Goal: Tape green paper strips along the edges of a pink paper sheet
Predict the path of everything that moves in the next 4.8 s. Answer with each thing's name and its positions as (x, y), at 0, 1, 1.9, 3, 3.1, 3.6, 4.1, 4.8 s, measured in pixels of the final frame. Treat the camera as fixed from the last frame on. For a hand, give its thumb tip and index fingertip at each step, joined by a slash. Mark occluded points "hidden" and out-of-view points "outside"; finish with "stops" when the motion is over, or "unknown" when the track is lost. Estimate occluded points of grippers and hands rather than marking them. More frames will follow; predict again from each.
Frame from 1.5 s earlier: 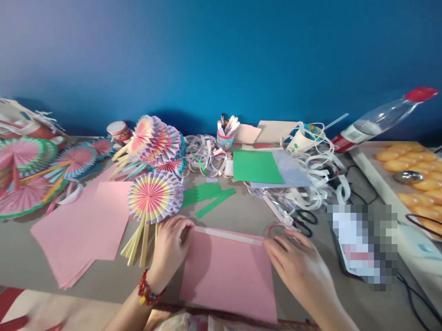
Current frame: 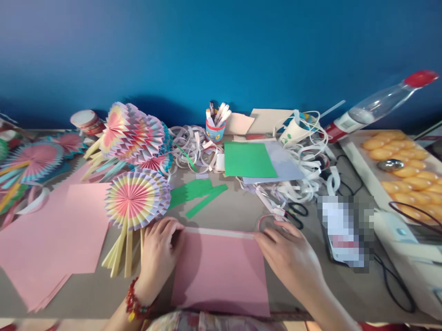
left hand: (181, 230)/(183, 232) (181, 230)/(183, 231) (182, 231)/(182, 230) (181, 230)/(182, 229) (180, 229)/(180, 227) (185, 244)/(196, 233) (225, 283)/(233, 242) (250, 270)/(259, 246)
right hand: (266, 236)/(258, 243) (265, 234)/(257, 237) (266, 231)/(258, 236) (261, 229)/(258, 234) (261, 229)/(257, 232) (261, 230)/(257, 234) (264, 232)/(262, 234) (270, 238)/(262, 230)

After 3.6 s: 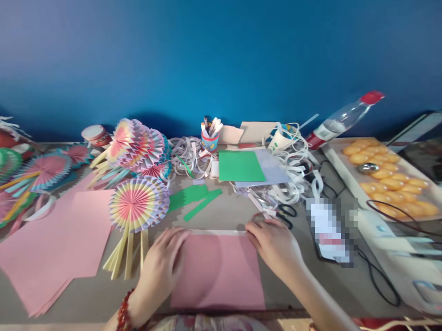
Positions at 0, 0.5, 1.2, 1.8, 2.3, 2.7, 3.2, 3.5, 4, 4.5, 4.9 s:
pink paper sheet: (218, 268) (218, 268) (218, 268) (218, 268) (217, 265) (217, 265) (217, 266) (220, 268) (239, 258) (239, 258) (226, 254)
thin roll of white tape: (262, 223) (266, 224) (267, 226) (272, 228) (274, 232) (275, 235) (298, 242) (270, 235) (248, 224) (247, 227) (241, 229)
left hand: (183, 243)/(193, 232) (220, 281)/(227, 241) (244, 268)/(252, 244) (248, 275)/(254, 246) (253, 291)/(255, 248) (255, 293)/(257, 249) (250, 293)/(253, 256) (209, 260)/(217, 239) (200, 268)/(197, 229) (209, 244)/(210, 216) (206, 255)/(203, 220)
right hand: (254, 229)/(250, 233) (256, 231)/(254, 233) (262, 236)/(254, 230) (268, 239)/(261, 236) (267, 240)/(261, 239) (267, 243)/(262, 242) (297, 260)/(288, 244) (282, 255)/(278, 240) (272, 231)/(269, 220) (262, 227)/(261, 218) (264, 225)/(257, 210)

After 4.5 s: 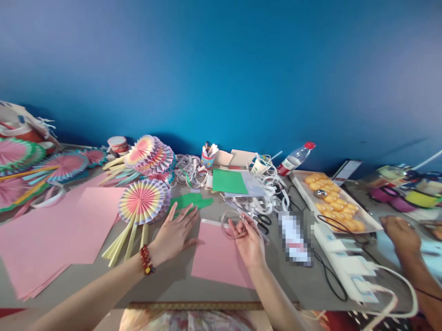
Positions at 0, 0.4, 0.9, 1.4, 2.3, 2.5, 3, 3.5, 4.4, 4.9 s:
pink paper sheet: (224, 253) (215, 248) (213, 241) stops
thin roll of white tape: (233, 223) (228, 222) (229, 216) (223, 212) (222, 223) (235, 227) (242, 235) (246, 239) (235, 252) (234, 253)
left hand: (202, 239)/(203, 216) (198, 248)/(198, 219) (194, 205)/(196, 195) (196, 204)/(197, 206) (196, 218)/(199, 221) (186, 219)/(187, 223) (186, 234)/(186, 239) (192, 244)/(191, 249) (178, 257)/(180, 263) (179, 258)/(181, 265)
right hand: (244, 222)/(243, 217) (244, 217)/(240, 208) (234, 226)/(233, 212) (222, 225)/(221, 209) (223, 233)/(220, 228) (240, 238)/(239, 238) (249, 246)/(244, 248) (244, 247)/(243, 252) (229, 263)/(231, 274) (227, 264)/(228, 273)

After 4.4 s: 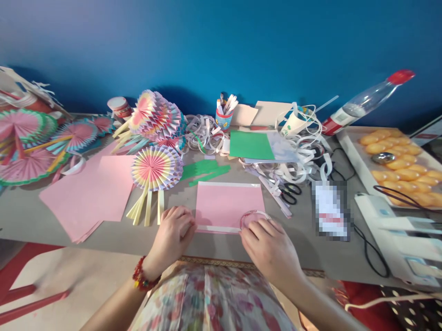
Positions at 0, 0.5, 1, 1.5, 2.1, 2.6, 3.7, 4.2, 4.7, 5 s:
left hand: (193, 222)/(195, 228) (194, 223)/(196, 228) (195, 225)/(196, 228) (195, 227)/(197, 229) (193, 226)/(195, 227) (192, 226)/(196, 227) (208, 253)/(217, 233) (216, 261)/(228, 230) (222, 261)/(233, 235) (225, 264)/(238, 233)
right hand: (246, 232)/(248, 242) (244, 232)/(245, 239) (244, 234)/(246, 241) (245, 235)/(246, 242) (246, 236)/(244, 242) (246, 236)/(244, 241) (243, 233)/(242, 239) (242, 233)/(241, 237) (246, 237)/(246, 239) (246, 237)/(249, 244)

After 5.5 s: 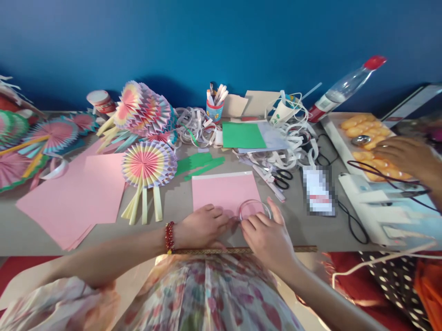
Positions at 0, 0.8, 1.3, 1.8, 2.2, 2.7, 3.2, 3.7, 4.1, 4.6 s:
thin roll of white tape: (253, 213) (251, 215) (249, 217) hidden hidden hidden hidden (251, 224) stops
left hand: (228, 254)/(237, 220) (230, 255)/(233, 221) (230, 254)/(233, 220) (233, 250)/(231, 221) (232, 244)/(226, 225) (234, 247)/(228, 223) (234, 247)/(235, 220) stops
right hand: (245, 224)/(247, 231) (240, 225)/(244, 224) (239, 224)/(246, 226) (243, 220)/(242, 223) stops

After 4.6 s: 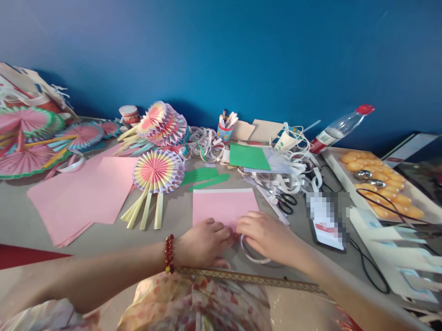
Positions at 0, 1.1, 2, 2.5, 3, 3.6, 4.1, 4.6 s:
thin roll of white tape: (256, 247) (253, 248) (256, 253) (253, 253) (260, 259) (249, 264) stops
right hand: (247, 235)/(241, 239) (241, 234)/(241, 238) (241, 238)/(243, 237) (241, 237)/(244, 237) (250, 238)/(253, 240) (247, 245)/(246, 242) (249, 235)/(246, 237) (242, 234)/(244, 237)

